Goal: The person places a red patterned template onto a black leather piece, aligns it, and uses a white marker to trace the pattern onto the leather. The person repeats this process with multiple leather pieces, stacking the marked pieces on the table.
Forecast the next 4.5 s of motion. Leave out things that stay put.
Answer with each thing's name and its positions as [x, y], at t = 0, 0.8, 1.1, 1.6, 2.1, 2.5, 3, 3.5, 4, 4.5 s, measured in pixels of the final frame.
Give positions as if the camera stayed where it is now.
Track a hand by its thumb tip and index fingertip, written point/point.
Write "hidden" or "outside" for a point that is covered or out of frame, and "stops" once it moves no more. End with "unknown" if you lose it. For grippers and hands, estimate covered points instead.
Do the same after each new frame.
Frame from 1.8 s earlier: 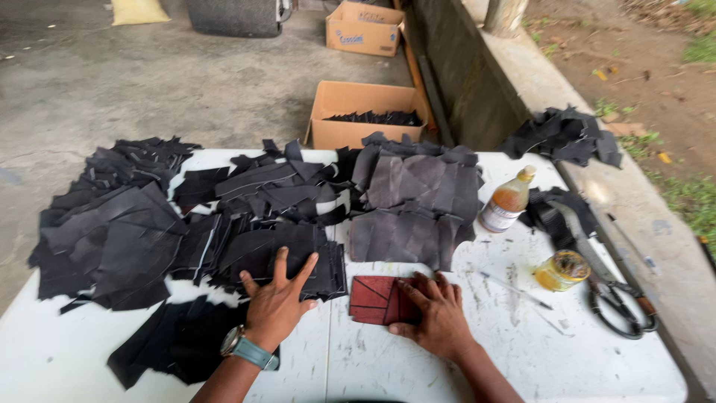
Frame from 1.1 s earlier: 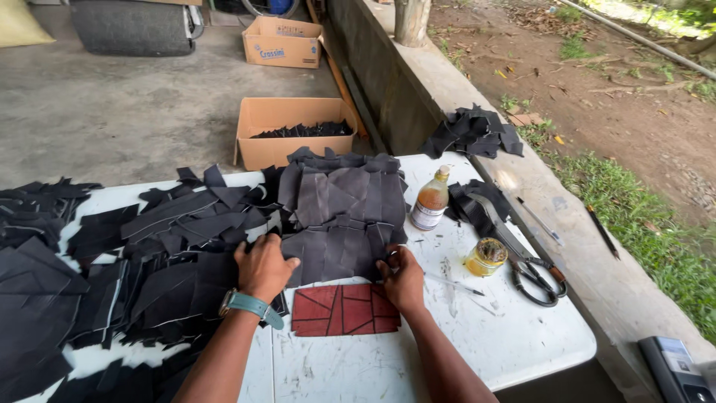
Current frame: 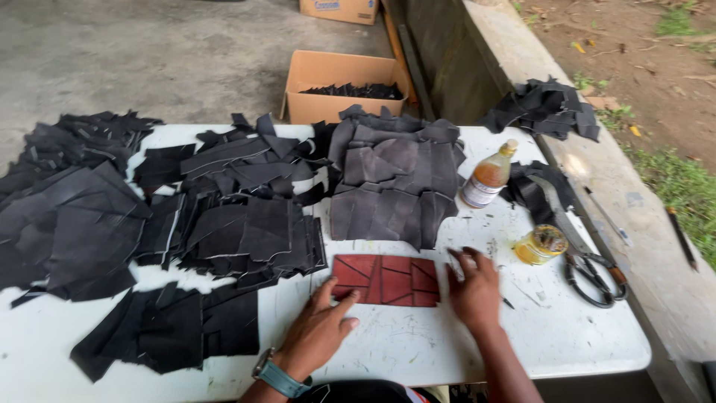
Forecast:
red patterned template: [385, 281] [394, 289] [385, 286] [414, 286] stops
black patchwork leather panel: [201, 326] [201, 326] [201, 326] [201, 326] [199, 340] [241, 330] [261, 329] [254, 334] [256, 336] [282, 316]
bunch of black patchwork leather pieces: [157, 331] [157, 331] [157, 331] [169, 330] [173, 331] [200, 334] [222, 330] [229, 332] [236, 336] [267, 316]
small black leather strip: [103, 341] [103, 341] [103, 341] [103, 341] [103, 341] [119, 324] [136, 335] [102, 351] stops
left hand: [357, 322]/[355, 293] [307, 325]/[305, 304] [244, 344]/[219, 305] [196, 321]/[168, 299] [188, 327]/[156, 313] [159, 318]/[147, 304] [139, 327]/[116, 325] [248, 346]/[227, 302] [240, 338]/[244, 287] [278, 307]/[270, 299]
right hand: [447, 267]/[450, 252] [398, 318]/[413, 271] [390, 313]/[405, 262] [316, 328]/[321, 308] [255, 331]/[269, 307] [304, 321]/[302, 299] [323, 320]/[323, 294] [312, 321]/[307, 297] [309, 316]/[307, 308] [311, 311]/[314, 289]

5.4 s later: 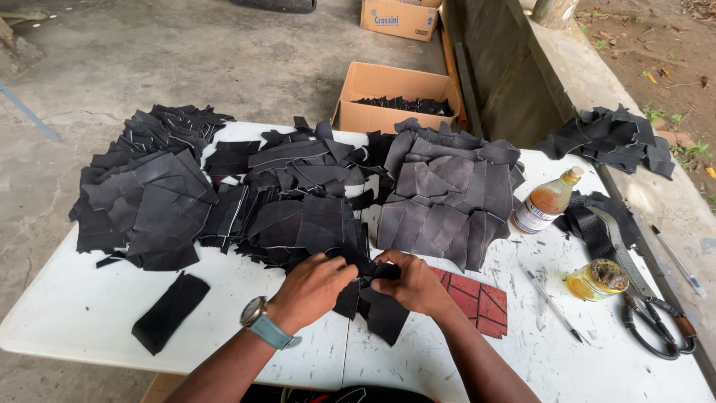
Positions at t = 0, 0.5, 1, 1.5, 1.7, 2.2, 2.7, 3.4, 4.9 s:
red patterned template: [464, 302] [464, 302] [468, 299] [520, 313] [520, 313] [512, 302] [536, 304] [547, 296] [421, 310]
black patchwork leather panel: [371, 300] [414, 308] [393, 287] [411, 307] [412, 308] [418, 313] [415, 313] [352, 286] [433, 309]
bunch of black patchwork leather pieces: [336, 293] [287, 324] [300, 297] stops
left hand: [334, 279]/[347, 274] [320, 310]/[323, 258] [364, 286]/[383, 252] [391, 304]/[381, 263] [367, 295]/[366, 271] [370, 308]/[374, 275] [360, 300]/[362, 275] [474, 304]/[470, 309] [371, 299]/[387, 275]
right hand: [376, 288]/[383, 271] [425, 295]/[416, 279] [461, 329]/[458, 296] [458, 322]/[462, 296] [472, 322]/[473, 298] [514, 345]/[533, 284] [560, 317]/[566, 304] [583, 311]/[582, 303] [472, 313]/[471, 283]

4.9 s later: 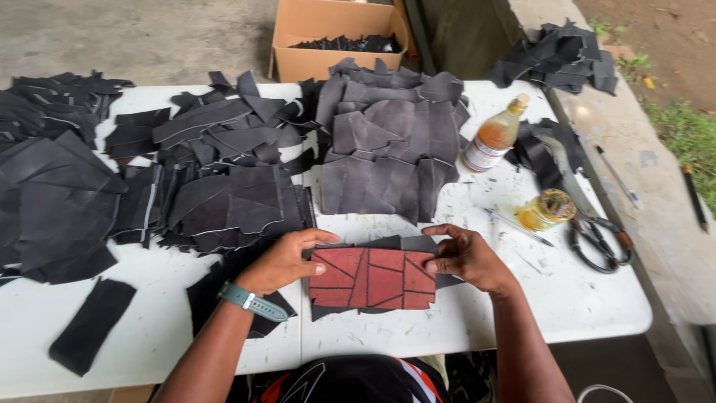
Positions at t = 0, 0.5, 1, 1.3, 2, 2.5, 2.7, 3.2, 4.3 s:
red patterned template: [373, 279] [377, 273] [378, 272] [379, 274] [379, 273] [381, 273] [380, 273] [377, 280] [517, 278]
black patchwork leather panel: [384, 276] [388, 272] [388, 271] [385, 273] [387, 274] [388, 273] [387, 273] [381, 282] [388, 291]
left hand: [323, 272]/[338, 243] [327, 272]/[333, 234] [329, 271]/[331, 244] [329, 274]/[326, 253] [329, 269]/[329, 254] [330, 269]/[335, 252] [330, 268]/[331, 257] [327, 271]/[335, 254] [392, 275]/[387, 248]
right hand: [428, 270]/[426, 238] [422, 263]/[420, 248] [428, 257]/[426, 258] [428, 261]/[426, 257] [424, 264]/[432, 261] [427, 266]/[427, 261] [426, 263]/[424, 259] [411, 283]/[424, 232] [450, 276]/[458, 241]

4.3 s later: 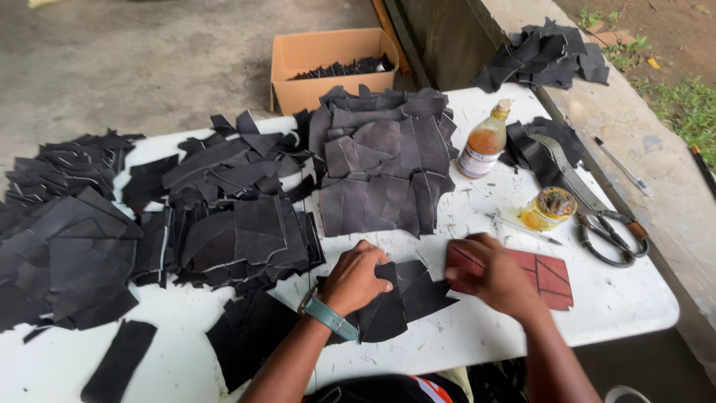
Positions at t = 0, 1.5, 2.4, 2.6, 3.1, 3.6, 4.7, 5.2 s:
red patterned template: [510, 274] [491, 280] stops
black patchwork leather panel: [386, 300] [381, 281] [378, 247] [378, 251] [439, 247] [409, 258] [371, 316] [370, 307]
bunch of black patchwork leather pieces: [255, 332] [255, 332] [255, 332] [255, 332] [269, 317] [214, 350] stops
left hand: [393, 284]/[386, 258] [365, 340]/[382, 322] [392, 276]/[387, 261] [392, 275]/[388, 263] [339, 328]/[345, 301] [324, 311]/[297, 261] [387, 291]/[393, 286] [389, 278]/[384, 271]
right hand: [450, 279]/[454, 244] [409, 252]/[407, 246] [420, 269]/[415, 266] [409, 272]/[409, 266] [460, 261]/[461, 250] [447, 267]/[441, 245] [408, 286]/[410, 280] [400, 278]/[402, 272]

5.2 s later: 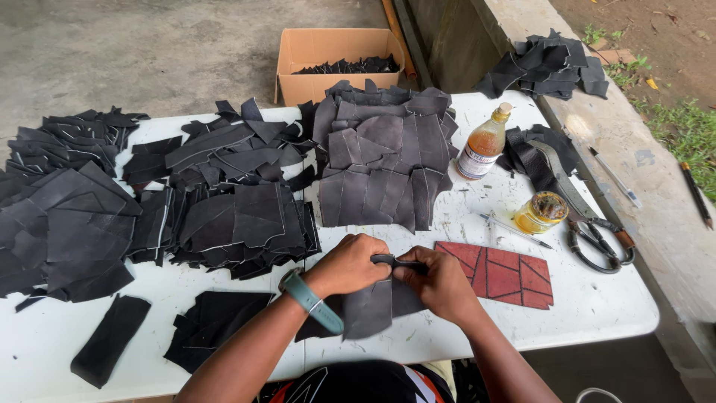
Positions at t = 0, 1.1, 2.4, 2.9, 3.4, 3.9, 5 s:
black patchwork leather panel: [367, 300] [371, 285] [371, 283] [369, 279] [373, 275] stops
left hand: [388, 272]/[384, 266] [381, 297]/[374, 261] [382, 300]/[374, 264] [381, 291]/[376, 255] stops
right hand: [399, 273]/[400, 267] [394, 258]/[392, 261] [405, 266]/[400, 266] [396, 289]/[387, 257] [409, 316]/[391, 277] [398, 292]/[396, 292] [398, 294]/[394, 281]

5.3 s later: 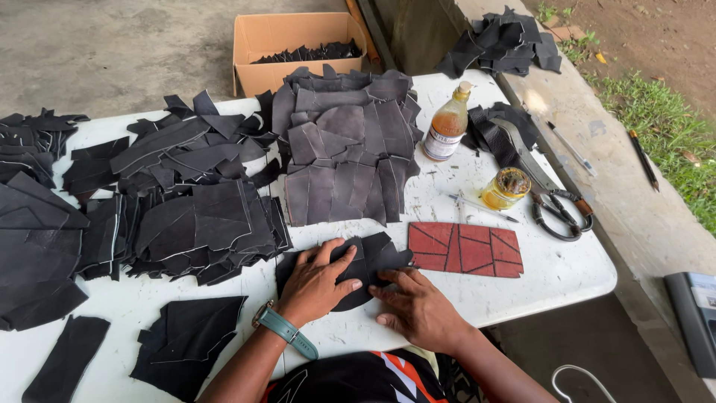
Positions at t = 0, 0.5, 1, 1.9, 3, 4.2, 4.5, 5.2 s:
red patterned template: [465, 250] [465, 250] [465, 250] [454, 264] [361, 264] [346, 252] [343, 248] [341, 246]
black patchwork leather panel: [347, 271] [348, 274] [334, 272] [347, 277] [351, 260] [355, 252] stops
white marker pen: [486, 208] [486, 208] [486, 208] [495, 253] [418, 223] [428, 221] stops
left hand: [358, 285]/[351, 252] [358, 288]/[352, 254] [352, 333]/[354, 305] [306, 285]/[274, 260] [293, 265]/[298, 244] [289, 255]/[299, 233] stops
right hand: [374, 323]/[367, 287] [376, 311]/[374, 281] [440, 230]/[445, 213] [471, 285]/[499, 255] [413, 271]/[394, 233] [403, 242]/[408, 240] [400, 240]/[407, 237] [401, 238]/[404, 233]

